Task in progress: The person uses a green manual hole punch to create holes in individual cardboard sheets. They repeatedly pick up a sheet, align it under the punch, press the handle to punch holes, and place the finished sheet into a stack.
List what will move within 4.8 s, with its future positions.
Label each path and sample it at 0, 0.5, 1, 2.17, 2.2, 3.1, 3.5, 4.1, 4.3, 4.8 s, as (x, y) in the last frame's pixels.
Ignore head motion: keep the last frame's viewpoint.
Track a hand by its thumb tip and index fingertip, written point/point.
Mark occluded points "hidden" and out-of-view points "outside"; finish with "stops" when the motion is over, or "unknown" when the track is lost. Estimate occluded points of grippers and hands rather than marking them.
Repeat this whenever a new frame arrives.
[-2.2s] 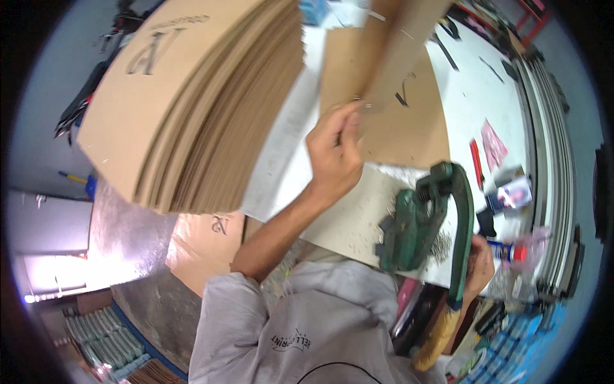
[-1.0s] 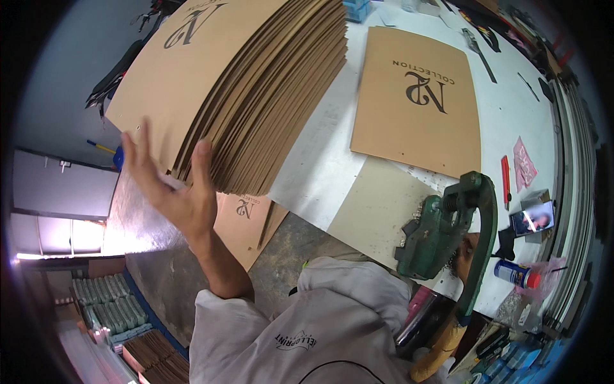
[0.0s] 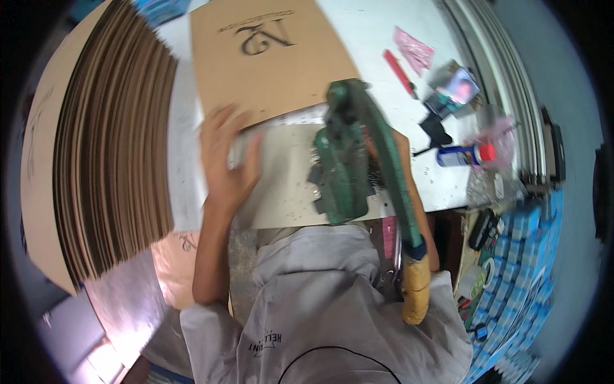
brown printed cardboard sheet: (269, 60) (272, 65) (278, 90) (275, 100) (272, 99) (282, 84) (307, 76) (314, 81) (319, 86) (310, 64)
green punch lever with yellow grip: (399, 187) (399, 187) (399, 187) (399, 187) (399, 187) (399, 187) (399, 187) (399, 187) (387, 159) (426, 179)
left hand: (250, 139)/(241, 119) (300, 108)/(304, 97) (318, 143)/(324, 131) (318, 149)/(324, 135) (316, 144)/(322, 130) (259, 142)/(280, 121) (296, 136)/(309, 122) (329, 148)/(324, 132) (333, 149)/(328, 133) (283, 101)/(288, 86)
right hand: (362, 142)/(361, 134) (356, 138)/(355, 132) (359, 126)/(361, 139) (391, 155)/(397, 148) (389, 154)/(395, 146) (352, 149)/(354, 134) (364, 127)/(361, 125) (408, 133)/(407, 120) (365, 246)/(362, 200) (414, 154)/(416, 144)

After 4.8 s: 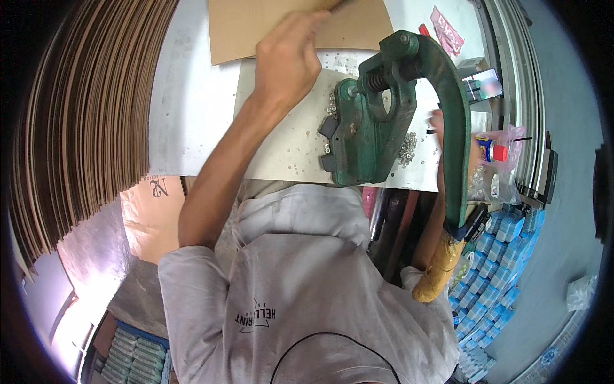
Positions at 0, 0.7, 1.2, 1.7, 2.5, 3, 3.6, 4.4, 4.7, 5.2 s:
brown printed cardboard sheet: (336, 8) (283, 25) (285, 15) (292, 24) (292, 36) (295, 32) (310, 28) (338, 30) (332, 33) (331, 13)
green punch lever with yellow grip: (457, 158) (457, 158) (457, 158) (457, 158) (423, 138) (448, 159) stops
left hand: (304, 37)/(315, 22) (333, 63)/(327, 67) (284, 59)/(289, 45) (322, 73)/(329, 64) (335, 97)/(336, 80) (293, 102)/(306, 78) (293, 84)/(318, 61) (343, 100)/(343, 79) (340, 101)/(337, 81) (309, 65)/(323, 51)
right hand: (428, 126)/(432, 116) (379, 115)/(387, 104) (360, 99)/(365, 84) (385, 78)/(373, 73) (348, 239)/(357, 195) (401, 101)/(405, 96) (362, 98)/(364, 84) (378, 94)/(375, 91) (443, 191)/(455, 147) (473, 276)/(473, 203)

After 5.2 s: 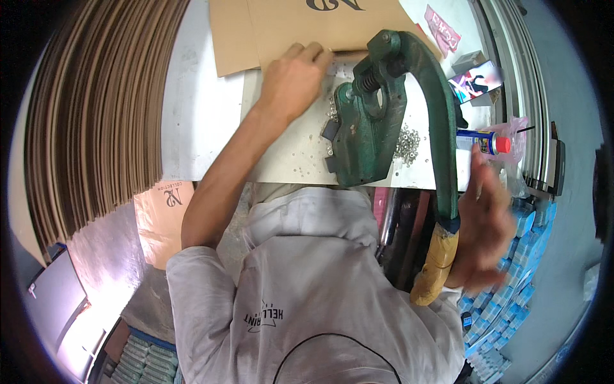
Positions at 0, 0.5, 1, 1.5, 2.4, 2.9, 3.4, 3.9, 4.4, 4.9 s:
brown printed cardboard sheet: (331, 21) hidden hidden (26, 225) stops
brown printed cardboard sheet: (233, 38) (233, 38) (233, 38) outside (289, 38) (291, 50) (291, 42) (297, 30) (316, 29) (340, 33)
green punch lever with yellow grip: (444, 154) (444, 154) (444, 154) (444, 154) (444, 154) (421, 132) (443, 147) stops
left hand: (313, 71)/(325, 57) (50, 310)/(37, 291) (30, 253)/(36, 253) (314, 60)/(303, 42) (342, 105)/(343, 90) (341, 107)/(346, 88) (301, 107)/(312, 84) (273, 89)/(303, 65) (301, 88)/(320, 70) (352, 105)/(351, 89)
right hand: (476, 269)/(471, 191) (398, 87)/(398, 84) (378, 90)/(377, 84) (366, 104)/(368, 89) (380, 95)/(373, 97) (351, 228)/(352, 184) (404, 127)/(405, 118) (368, 101)/(366, 92) (376, 90)/(371, 86) (392, 102)/(388, 100)

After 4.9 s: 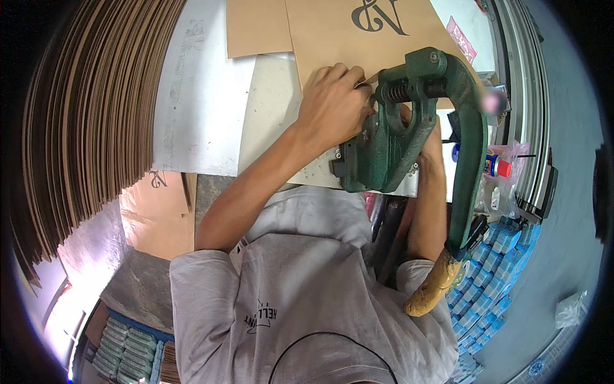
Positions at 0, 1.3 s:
brown printed cardboard sheet: (369, 34) (294, 9)
left hand: (365, 108)/(366, 92) (351, 59)/(339, 56)
right hand: (403, 109)/(399, 107) (395, 123)/(396, 117)

